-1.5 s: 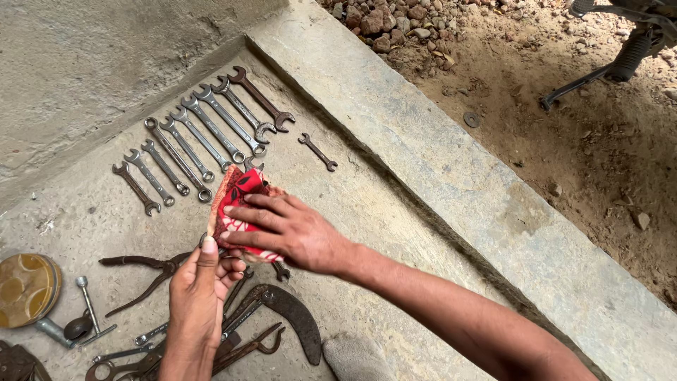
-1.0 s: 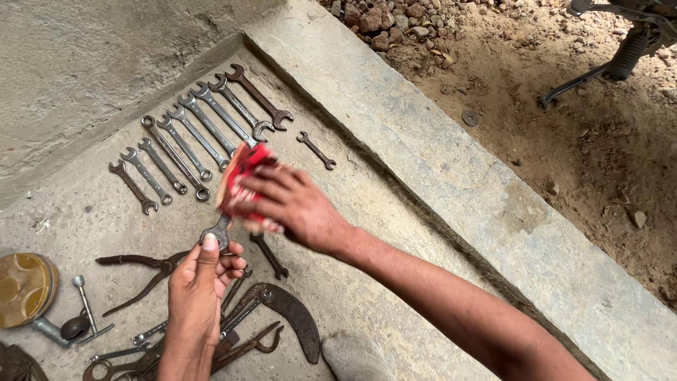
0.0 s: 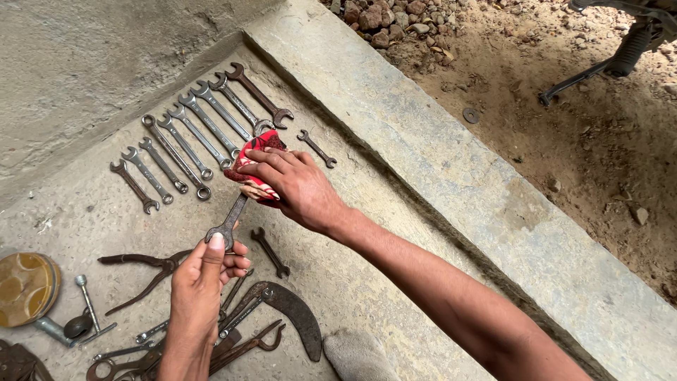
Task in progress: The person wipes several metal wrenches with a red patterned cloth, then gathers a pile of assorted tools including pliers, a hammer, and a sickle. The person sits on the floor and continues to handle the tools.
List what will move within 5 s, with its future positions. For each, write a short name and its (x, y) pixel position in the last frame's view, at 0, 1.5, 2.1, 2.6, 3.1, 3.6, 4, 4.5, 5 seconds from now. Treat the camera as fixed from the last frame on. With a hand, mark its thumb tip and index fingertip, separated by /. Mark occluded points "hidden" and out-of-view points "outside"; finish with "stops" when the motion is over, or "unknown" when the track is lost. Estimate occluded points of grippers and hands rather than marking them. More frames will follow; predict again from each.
red patterned cloth: (257, 164) (231, 189) (253, 164) (257, 162) (241, 183) (235, 196) (268, 203) (272, 220) (279, 216)
dark double open-end wrench: (242, 196) (224, 202) (235, 194) (238, 193) (234, 200) (206, 206) (184, 211) (200, 197) (210, 205)
left hand: (214, 241)/(237, 247) (206, 241)/(223, 238) (214, 244)/(229, 231) (218, 243)/(234, 231) (216, 244)/(233, 238) (225, 245)/(235, 236) (219, 243)/(221, 229) (240, 214)/(250, 211) (237, 196)/(240, 194)
right hand: (257, 193)/(239, 167) (264, 227)/(228, 213) (265, 203)/(240, 180) (272, 192)/(244, 172) (265, 223)/(230, 207) (255, 243)/(225, 226) (277, 192)/(267, 172) (267, 200)/(258, 188) (263, 194)/(260, 181)

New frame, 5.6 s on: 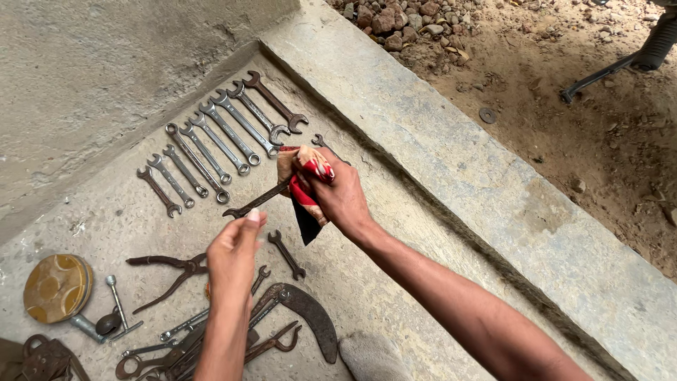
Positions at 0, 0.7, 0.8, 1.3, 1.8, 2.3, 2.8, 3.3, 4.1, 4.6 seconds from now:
red patterned cloth: (303, 187) (291, 195) (297, 207) (286, 182) (283, 193) (248, 195) (257, 214) (262, 203) stops
dark double open-end wrench: (269, 196) (259, 204) (262, 209) (270, 209) (264, 208) hidden hidden hidden hidden hidden
left hand: (255, 216)/(261, 214) (245, 225)/(243, 217) (246, 228)/(243, 220) (265, 227)/(264, 218) (252, 233)/(250, 224) (233, 238)/(245, 244) (235, 243)/(241, 242) (245, 238)/(255, 219) (257, 250)/(257, 218) (254, 251)/(254, 232)
right hand: (295, 173)/(297, 161) (277, 190)/(273, 172) (277, 205)/(270, 190) (299, 153)/(287, 157) (277, 164)/(276, 167) (248, 228)/(222, 212) (275, 251)/(243, 233) (272, 231)/(245, 215) (275, 226)/(243, 221) (277, 234)/(243, 220)

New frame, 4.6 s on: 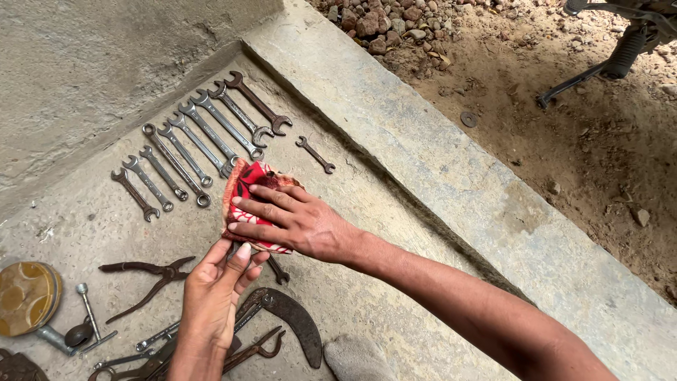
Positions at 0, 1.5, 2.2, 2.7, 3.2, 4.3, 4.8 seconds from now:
red patterned cloth: (252, 201) (264, 173) (247, 198) (257, 176) (239, 214) (246, 194) (239, 212)
dark double open-end wrench: hidden (250, 201) (243, 210) (248, 207) hidden (232, 203) (236, 203)
left hand: (246, 249)/(246, 230) (221, 241)/(240, 228) (217, 241)/(243, 240) (214, 242)/(237, 227) (201, 241)/(223, 221) (195, 235)/(223, 224) (190, 232)/(220, 224)
right hand: (270, 232)/(236, 217) (269, 210)/(252, 176) (265, 228)/(237, 200) (266, 216)/(244, 176) (254, 240)/(224, 213) (257, 234)/(225, 207) (256, 245)/(219, 229)

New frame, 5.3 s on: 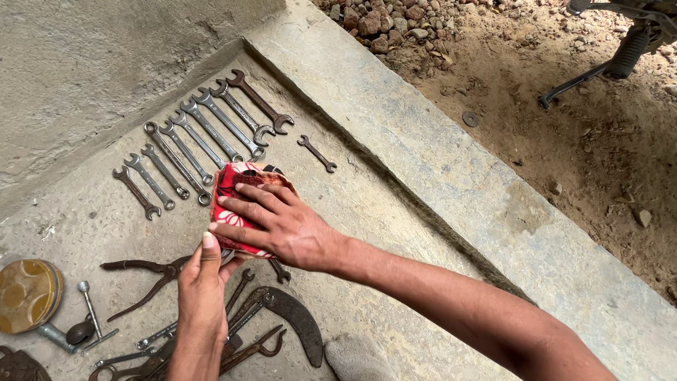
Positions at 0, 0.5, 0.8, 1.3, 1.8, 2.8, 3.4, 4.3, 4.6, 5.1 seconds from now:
red patterned cloth: (241, 207) (254, 195) (264, 165) (266, 162) (260, 166) (266, 170) (288, 161) (258, 171) (266, 154) (272, 154)
dark double open-end wrench: (243, 202) (246, 202) (250, 201) (243, 198) (236, 200) (234, 198) (226, 193) (240, 203) (246, 200) (243, 197)
left hand: (207, 235)/(226, 224) (213, 236)/(232, 230) (215, 234)/(236, 221) (205, 235)/(231, 222) (202, 238)/(229, 224) (202, 236)/(225, 221) (193, 230)/(218, 214) (209, 235)/(231, 222) (214, 235)/(235, 221) (206, 229)/(230, 216)
right hand: (250, 237)/(213, 222) (259, 226)/(227, 203) (266, 194)/(239, 163) (261, 195)/(239, 160) (254, 208)/(234, 175) (267, 216)/(249, 176) (270, 198)/(273, 154) (260, 212)/(233, 184) (253, 191)/(237, 149) (259, 194)/(245, 151)

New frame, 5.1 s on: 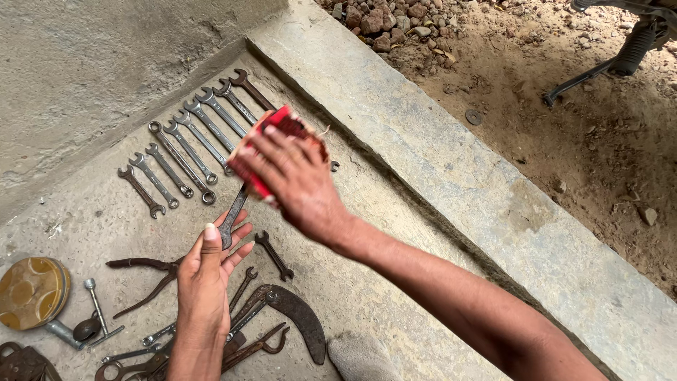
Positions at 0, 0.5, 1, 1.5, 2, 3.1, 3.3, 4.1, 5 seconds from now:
red patterned cloth: (272, 151) (273, 138) (242, 197) (240, 212) (254, 191) (252, 201) (266, 200) (244, 206) (242, 179)
dark double open-end wrench: (243, 195) (237, 193) (237, 196) (236, 200) (236, 203) (255, 180) (248, 192) (232, 195) (227, 188)
left hand: (206, 227)/(231, 214) (200, 225)/(224, 215) (199, 230)/(223, 220) (198, 234)/(223, 222) (202, 235)/(223, 227) (248, 237)/(251, 231) (221, 232)/(227, 226) (211, 235)/(220, 221) (197, 236)/(207, 222)
right hand: (259, 191)/(245, 149) (260, 174)/(262, 129) (246, 235)/(213, 211) (246, 247)/(210, 224) (262, 242)/(226, 211) (259, 176)/(252, 183) (271, 175)/(269, 178) (255, 230)/(222, 212) (250, 223)/(218, 197)

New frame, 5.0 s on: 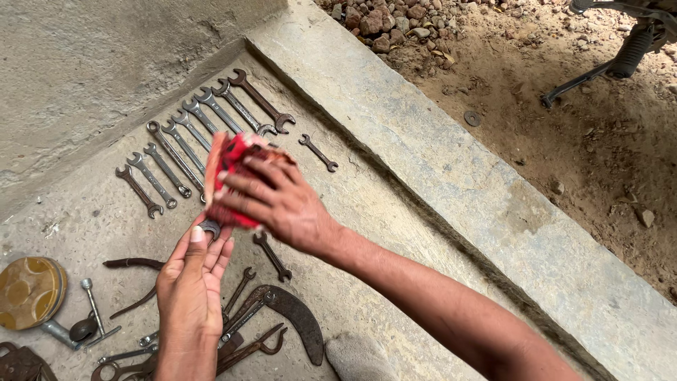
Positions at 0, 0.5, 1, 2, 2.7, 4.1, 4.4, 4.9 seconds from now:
red patterned cloth: (240, 178) (250, 155) (262, 146) (259, 152) (230, 214) (239, 201) (237, 213) (254, 232)
dark double open-end wrench: (225, 186) (225, 183) (233, 184) (243, 190) (213, 191) (230, 193) (227, 203) (230, 220)
left hand: (195, 235)/(204, 221) (197, 237)/(206, 221) (205, 236)/(214, 221) (213, 235)/(221, 219) (190, 232)/(200, 218) (206, 236)/(216, 223) (201, 237)/(213, 224) (232, 239)/(222, 219)
right hand: (248, 222)/(216, 195) (245, 200)/(222, 171) (267, 178)/(242, 152) (255, 182)/(231, 156) (241, 243)/(209, 226) (252, 246)/(216, 221) (245, 247)/(213, 223) (247, 213)/(238, 200)

